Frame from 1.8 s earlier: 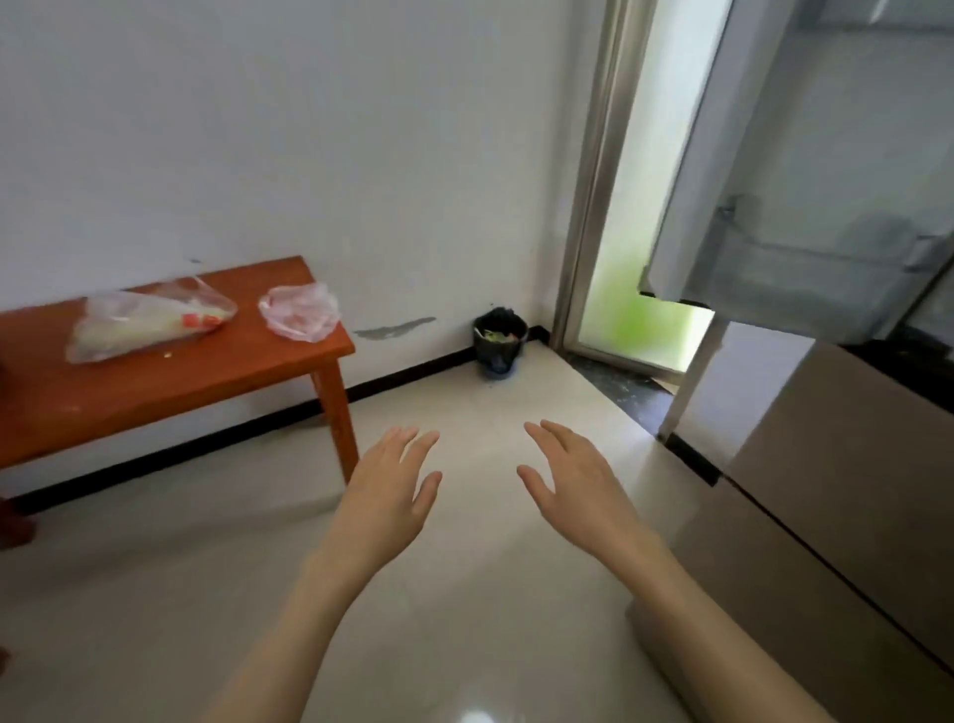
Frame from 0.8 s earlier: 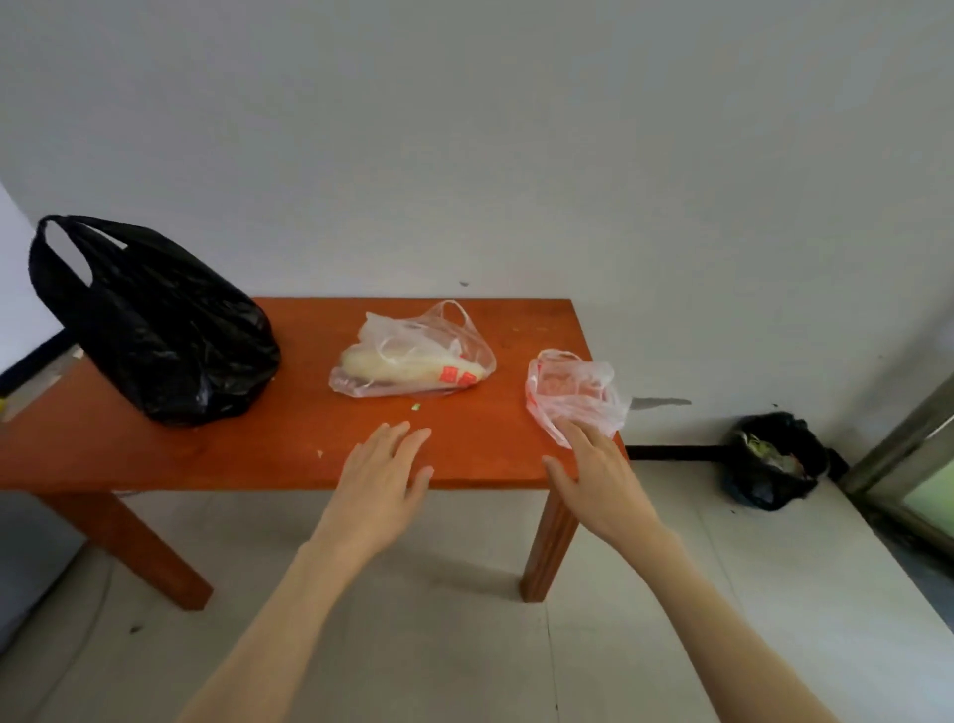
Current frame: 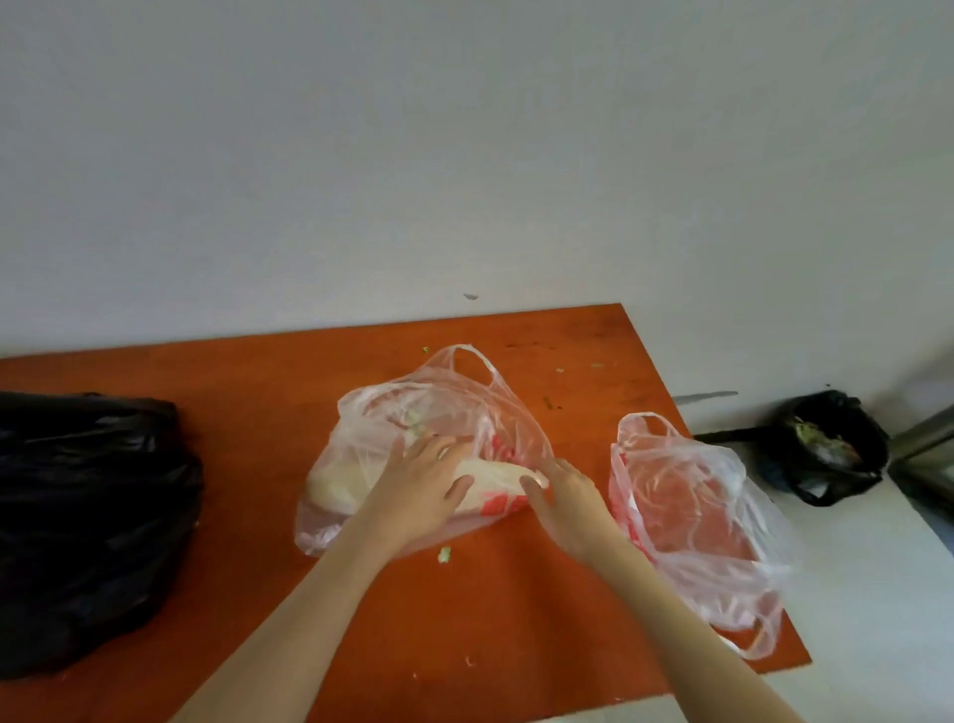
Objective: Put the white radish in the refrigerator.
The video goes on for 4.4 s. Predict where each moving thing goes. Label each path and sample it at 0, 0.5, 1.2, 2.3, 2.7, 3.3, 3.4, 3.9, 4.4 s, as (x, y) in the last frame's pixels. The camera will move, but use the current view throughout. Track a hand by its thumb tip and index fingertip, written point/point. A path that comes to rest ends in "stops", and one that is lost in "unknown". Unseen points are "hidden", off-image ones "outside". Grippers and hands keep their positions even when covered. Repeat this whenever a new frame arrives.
white radish: (422, 484) (412, 481) (448, 415) (696, 455) outside hidden hidden hidden hidden
clear plastic bag with red print: (425, 447) (427, 460) (435, 467) (466, 454) stops
left hand: (470, 470)/(473, 437) (468, 469)/(471, 426) (486, 434)/(470, 371) (714, 420)/(683, 395) outside unknown
right hand: (526, 474)/(523, 455) (496, 493)/(520, 448) (506, 470)/(527, 440) (663, 575)/(734, 536) outside unknown

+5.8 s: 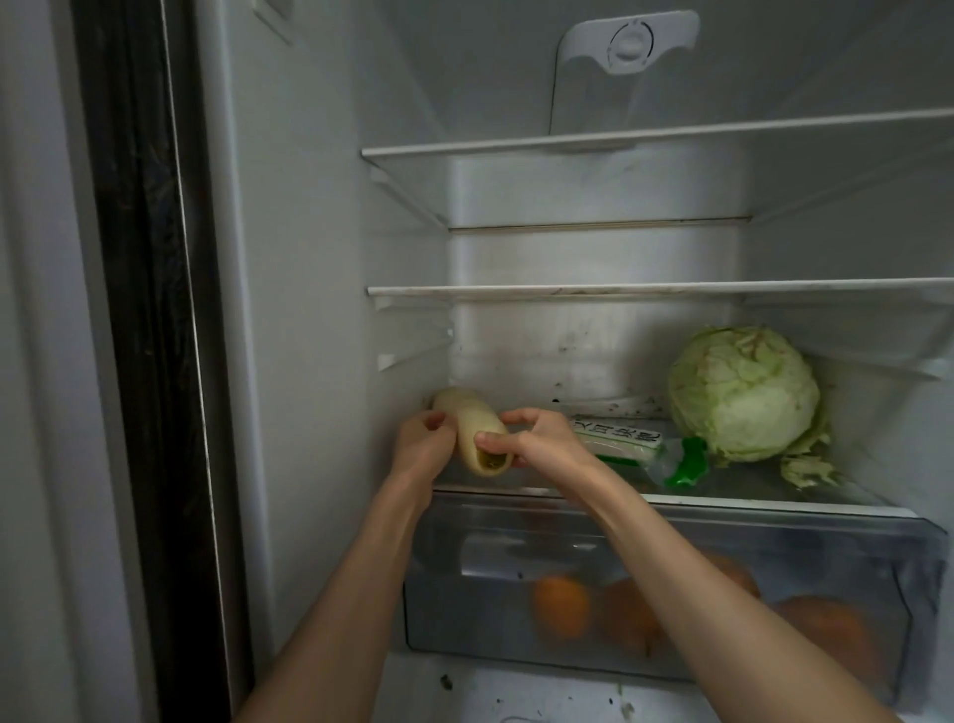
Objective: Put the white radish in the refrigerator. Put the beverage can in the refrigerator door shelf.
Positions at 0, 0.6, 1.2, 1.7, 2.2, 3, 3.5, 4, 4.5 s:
white radish: (473, 429) (466, 429) (491, 439) (491, 439) hidden hidden hidden hidden hidden
left hand: (453, 416)/(449, 413) (441, 422)/(460, 422) (478, 509)/(446, 458) outside unknown
right hand: (472, 438)/(491, 419) (479, 436)/(464, 450) (516, 497)/(509, 448) outside unknown

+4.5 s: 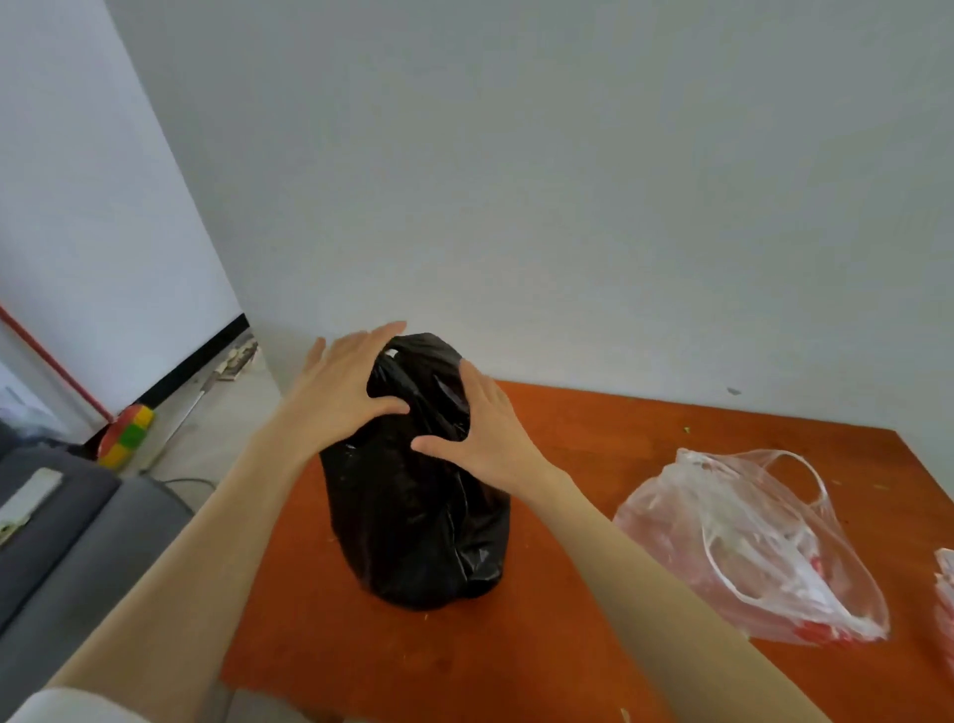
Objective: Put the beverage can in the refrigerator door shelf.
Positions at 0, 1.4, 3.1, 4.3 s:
black plastic bag: (417, 484) (538, 472) (536, 533) (540, 531)
left hand: (410, 399)/(402, 325) (612, 302)/(610, 320) (497, 432)/(506, 455) (513, 474)/(556, 434)
right hand: (413, 438)/(461, 357) (684, 427)/(661, 423) (675, 519)/(663, 523) (567, 538)/(615, 509)

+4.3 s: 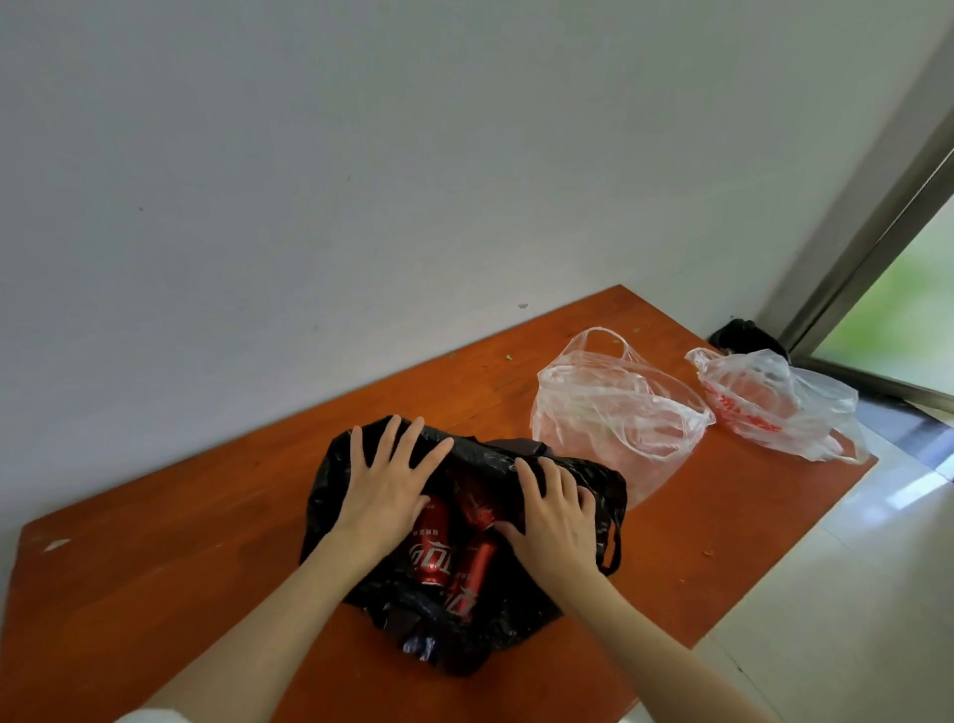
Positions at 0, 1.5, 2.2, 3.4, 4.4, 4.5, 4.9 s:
black plastic bag: (465, 544) (479, 526) (477, 542) (489, 544) stops
red Coca-Cola can: (431, 543) (431, 543) (431, 543) (434, 533) (439, 537) (439, 546) (491, 534)
red Coca-Cola can: (470, 575) (470, 575) (470, 575) (476, 583) (526, 561) (533, 561) (643, 569)
left hand: (412, 513)/(433, 443) (465, 557)/(472, 514) (463, 680)/(476, 621) (438, 545)/(418, 500) (467, 554)/(414, 495) (469, 556)/(407, 499) (499, 543)/(495, 528)
right hand: (502, 537)/(526, 478) (531, 507)/(531, 465) (595, 454)/(617, 437) (468, 561)/(484, 576) (510, 552)/(548, 535) (520, 550)/(553, 535) (647, 562)/(644, 552)

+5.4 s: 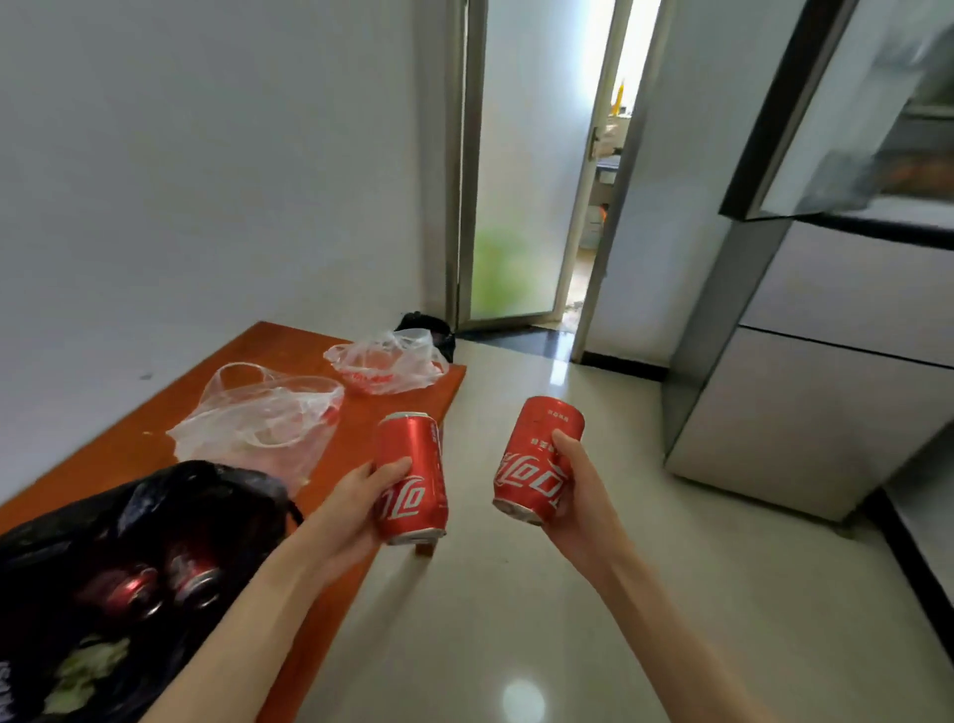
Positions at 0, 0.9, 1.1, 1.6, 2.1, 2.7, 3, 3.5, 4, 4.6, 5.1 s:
red Coca-Cola can: (410, 477) (826, 225) (857, 196) (894, 127) (845, 153) (833, 169) stops
red Coca-Cola can: (538, 459) (933, 225) (945, 196) (930, 121) (858, 154) (851, 171) (851, 174) (858, 166) stops
left hand: (417, 462)/(418, 458) (850, 202)/(804, 208) (884, 171)/(833, 170) (911, 122)/(876, 97) (863, 155)/(830, 126) (850, 171)/(821, 153) (842, 166)/(822, 149) (861, 156)/(851, 126) (725, 239)/(677, 221) (516, 429)/(436, 423) (255, 541)/(201, 538)
right hand: (544, 438)/(523, 442) (948, 199)/(937, 207) outside (949, 104)/(951, 102) (866, 148)/(867, 125) (861, 166)/(854, 149) (863, 164)/(859, 149) (873, 150)/(876, 122) (742, 229)/(727, 187) (505, 397)/(470, 356) (289, 472)/(250, 442)

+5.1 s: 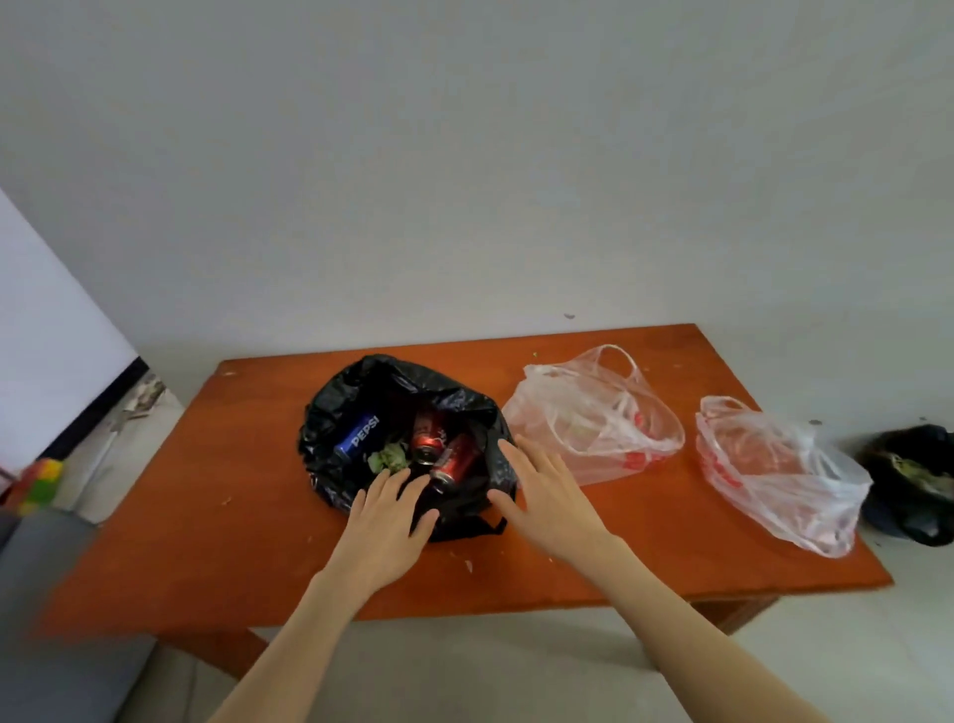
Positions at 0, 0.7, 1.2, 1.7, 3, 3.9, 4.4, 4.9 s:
red Coca-Cola can: (428, 434) (428, 434) (429, 433) (399, 436) outside hidden hidden hidden
red Coca-Cola can: (455, 461) (455, 461) (455, 454) (432, 457) outside hidden hidden hidden
left hand: (434, 502)/(425, 462) (411, 449)/(407, 440) (444, 433)/(427, 447) (400, 444)/(392, 417) outside unknown
right hand: (489, 484)/(501, 431) (444, 456)/(459, 453) (433, 462)/(479, 458) (420, 463)/(442, 456) unknown

